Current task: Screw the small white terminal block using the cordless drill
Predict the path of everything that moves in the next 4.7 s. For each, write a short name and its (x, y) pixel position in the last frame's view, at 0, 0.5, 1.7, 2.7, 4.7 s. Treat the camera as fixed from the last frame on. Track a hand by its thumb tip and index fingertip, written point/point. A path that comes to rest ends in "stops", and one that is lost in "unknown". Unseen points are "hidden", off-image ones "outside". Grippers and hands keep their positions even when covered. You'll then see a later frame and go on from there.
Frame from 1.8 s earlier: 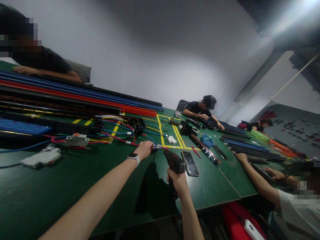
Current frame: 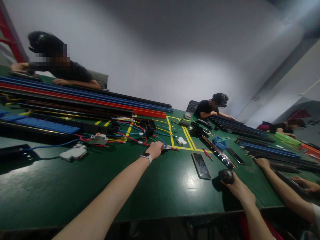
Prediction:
small white terminal block: (167, 147) (166, 147) (166, 148) (164, 148) (129, 144)
left hand: (162, 147)/(163, 147) (163, 147)/(163, 147) (162, 149)/(163, 147) (98, 133)/(107, 127) unknown
right hand: (223, 178)/(227, 173) (218, 170)/(224, 164) (168, 151)/(166, 145) (167, 150)/(166, 145) (133, 146)/(134, 143)

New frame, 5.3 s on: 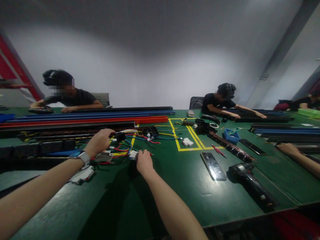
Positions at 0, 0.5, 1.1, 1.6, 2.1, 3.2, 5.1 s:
small white terminal block: (134, 155) (135, 156) (127, 150) (130, 152) stops
small white terminal block: (187, 142) (187, 142) (187, 142) (187, 142) (186, 143) (169, 148) (168, 150)
left hand: (108, 138)/(115, 133) (139, 157)/(141, 155) (140, 152)/(145, 144) (158, 146)/(160, 142) (162, 147)/(163, 147) (160, 148)/(163, 146) (165, 152)/(165, 150)
right hand: (140, 159)/(140, 154) (140, 163)/(139, 156) (139, 160)/(139, 149) (186, 147)/(188, 140) (184, 146)/(188, 143) (170, 150)/(170, 146) (242, 178)/(245, 180)

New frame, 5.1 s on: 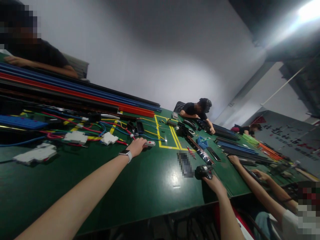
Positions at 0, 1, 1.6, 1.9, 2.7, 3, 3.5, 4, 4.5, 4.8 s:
black cordless drill: (204, 173) (178, 162) (157, 159) (157, 159) (153, 160) stops
right hand: (204, 175)/(205, 177) (170, 170)/(170, 163) (151, 170)/(151, 165) (151, 171)/(150, 165) (147, 172)/(146, 168) (148, 172)/(147, 169) stops

